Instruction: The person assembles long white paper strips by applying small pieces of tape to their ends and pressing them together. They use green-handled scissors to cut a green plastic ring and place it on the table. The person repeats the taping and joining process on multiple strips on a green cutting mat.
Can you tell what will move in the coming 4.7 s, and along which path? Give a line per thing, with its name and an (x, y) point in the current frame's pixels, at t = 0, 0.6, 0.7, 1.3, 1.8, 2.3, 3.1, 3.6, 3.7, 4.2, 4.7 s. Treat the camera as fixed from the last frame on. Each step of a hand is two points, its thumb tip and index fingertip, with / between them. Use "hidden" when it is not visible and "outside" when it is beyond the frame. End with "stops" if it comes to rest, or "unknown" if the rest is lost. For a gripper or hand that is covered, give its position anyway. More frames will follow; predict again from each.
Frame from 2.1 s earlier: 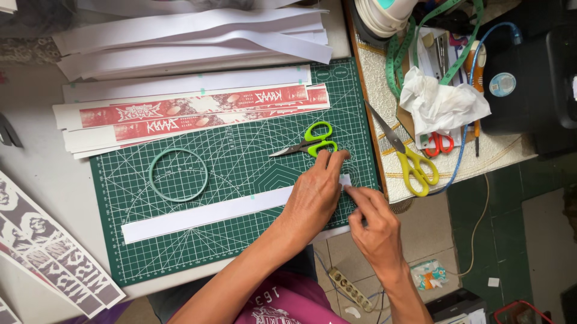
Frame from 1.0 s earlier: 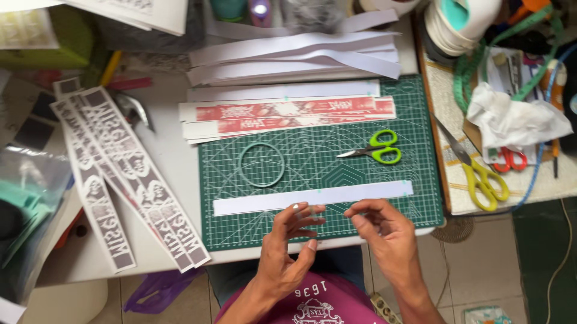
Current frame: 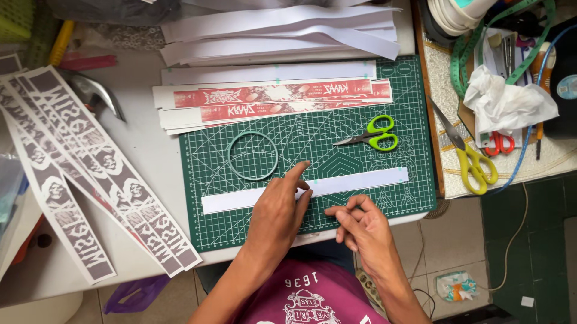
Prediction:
left hand: (308, 194)/(304, 163) (312, 195)/(313, 171) (314, 194)/(312, 178) (316, 193)/(311, 189) (321, 192)/(313, 186) (324, 192)/(314, 186) (323, 190)/(313, 182) (322, 189)/(312, 180) (321, 189)/(311, 181) (321, 188)/(312, 179) (300, 233)/(293, 214)
right hand: (341, 213)/(347, 209) (336, 211)/(343, 208) (336, 211)/(344, 208) (339, 211)/(345, 210) (342, 207)/(346, 206) (345, 205)/(348, 203) (341, 214)/(332, 198) (340, 216)/(328, 197) (338, 217)/(327, 198) (346, 213)/(333, 192) (338, 203)/(333, 192)

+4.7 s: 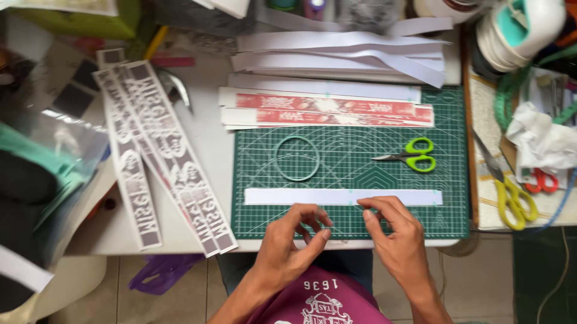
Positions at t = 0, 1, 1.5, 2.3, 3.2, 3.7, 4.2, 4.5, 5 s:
long white strip: (343, 197) (343, 197) (343, 197) (343, 197) (343, 197) (343, 197) (367, 200) (371, 199) (362, 199)
left hand: (327, 234)/(322, 215) (279, 241)/(266, 222) (283, 230)/(259, 200) (284, 231)/(260, 201) (284, 231)/(262, 202) (284, 229)/(260, 200) (290, 229)/(262, 199) (294, 231)/(262, 200) (295, 232)/(260, 199)
right hand: (365, 214)/(361, 202) (295, 212)/(290, 191) (263, 183)/(255, 163) (258, 185)/(248, 163) (255, 191)/(242, 159) (259, 187)/(261, 177) (258, 188)/(263, 182) stops

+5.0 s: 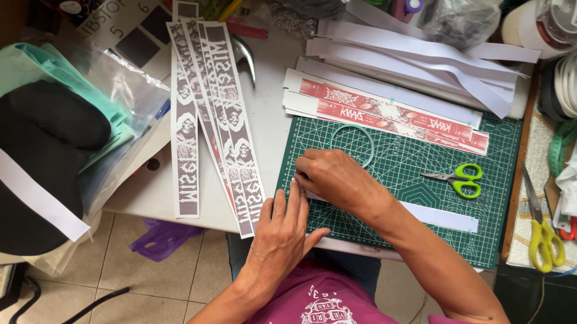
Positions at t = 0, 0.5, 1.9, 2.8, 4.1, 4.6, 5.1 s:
green tape roll (thin ring): (352, 145) (352, 145) (352, 145) (388, 173) (388, 199) (383, 195) (381, 194)
long white strip: (403, 210) (388, 204) stops
left hand: (326, 229)/(296, 188) (315, 224)/(296, 187) (313, 212)/(292, 187) (383, 203)/(385, 193) (381, 230)/(382, 224) (378, 227)/(390, 217) (370, 225)/(385, 217)
right hand: (297, 176)/(306, 173) (316, 201)/(307, 185) (434, 259)/(436, 244) (416, 229)/(413, 211) (400, 218)/(387, 200) (393, 218)/(397, 212) (404, 219)/(405, 203)

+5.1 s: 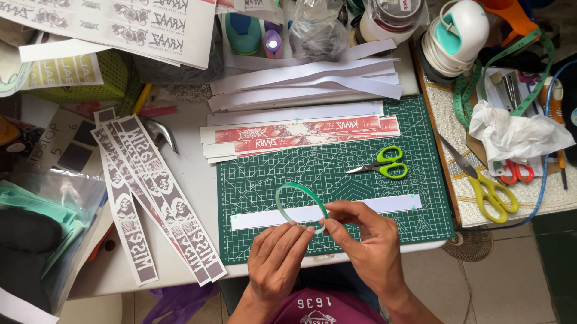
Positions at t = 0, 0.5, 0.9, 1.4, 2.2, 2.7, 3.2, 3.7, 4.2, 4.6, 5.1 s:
green tape roll (thin ring): (301, 207) (300, 207) (296, 244) (311, 277) (318, 315) (290, 301) (290, 295) (296, 296) (296, 297) (292, 292) (296, 284)
small green-handled scissors: (380, 165) (380, 165) (380, 165) (380, 165) (380, 165) (382, 168) (350, 271) (347, 269) (346, 265) (357, 263) (328, 244)
left hand: (306, 238)/(310, 227) (304, 237)/(309, 226) (316, 269)/(303, 237) (324, 292)/(319, 250) outside/(341, 277) (293, 314)/(306, 250) (293, 307)/(304, 241) (299, 312)/(311, 248) (300, 314)/(311, 249) (298, 308)/(305, 238) (306, 300)/(298, 232)
right hand: (328, 223)/(327, 208) (328, 225)/(327, 214) (328, 240)/(331, 232) (329, 245)/(333, 237) (349, 264)/(340, 255) (391, 182)/(380, 161) (374, 310)/(340, 269) (367, 306)/(334, 265) (363, 296)/(335, 264) (369, 296)/(340, 258) (314, 261)/(312, 235)

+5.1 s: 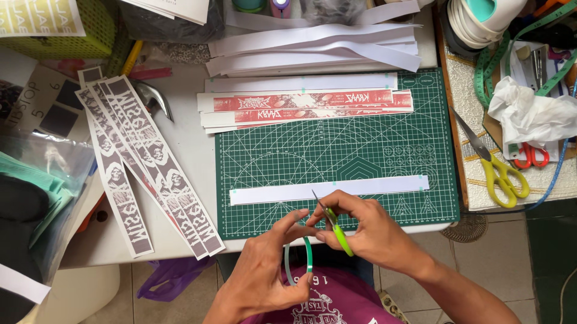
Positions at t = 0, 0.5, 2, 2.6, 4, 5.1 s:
green tape roll (thin ring): (298, 262) (300, 261) (297, 268) (297, 268) (295, 259) (306, 253)
small green-handled scissors: (334, 223) (327, 226) (346, 219) (349, 252) (365, 241) (331, 223)
left hand: (307, 277)/(301, 209) (309, 276)/(301, 209) (303, 285)/(303, 223) (300, 283)/(304, 224) (304, 278)/(295, 209) (320, 277)/(296, 213)
right hand: (317, 239)/(316, 213) (312, 238)/(314, 215) (333, 249)/(322, 213) (357, 290)/(332, 256) (359, 277)/(335, 234) (313, 236)/(317, 217)

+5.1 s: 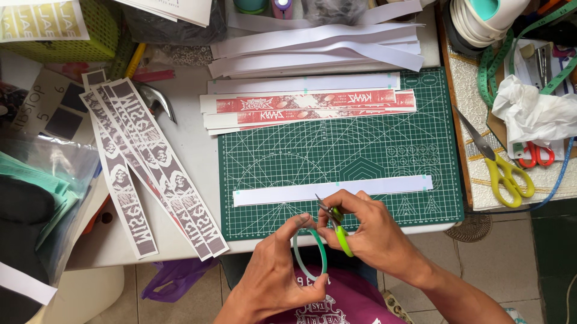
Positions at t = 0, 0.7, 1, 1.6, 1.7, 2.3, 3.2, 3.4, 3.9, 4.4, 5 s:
green tape roll (thin ring): (310, 254) (309, 269) (309, 272) (302, 271) (304, 272) (305, 272) (263, 239) (273, 223) (267, 220) (296, 137) (296, 137)
small green-handled scissors: (335, 223) (337, 214) (348, 213) (357, 258) (357, 258) (356, 255) (387, 128) stops
left hand: (324, 277)/(300, 214) (316, 281)/(301, 221) (317, 289)/(298, 224) (308, 290)/(289, 225) (310, 291)/(292, 226) (313, 291)/(295, 225) (272, 253)/(226, 215) (289, 237)/(238, 203) (278, 243)/(222, 217) (261, 246)/(207, 224) (261, 239)/(218, 217)
right hand: (317, 236)/(321, 218) (320, 230)/(323, 210) (333, 238)/(332, 214) (367, 295)/(347, 267) (366, 295)/(345, 268) (362, 287)/(344, 261) (400, 137)/(394, 127) (352, 203)/(348, 196) (292, 244)/(289, 233) (284, 195)/(282, 185) (248, 215)/(257, 201)

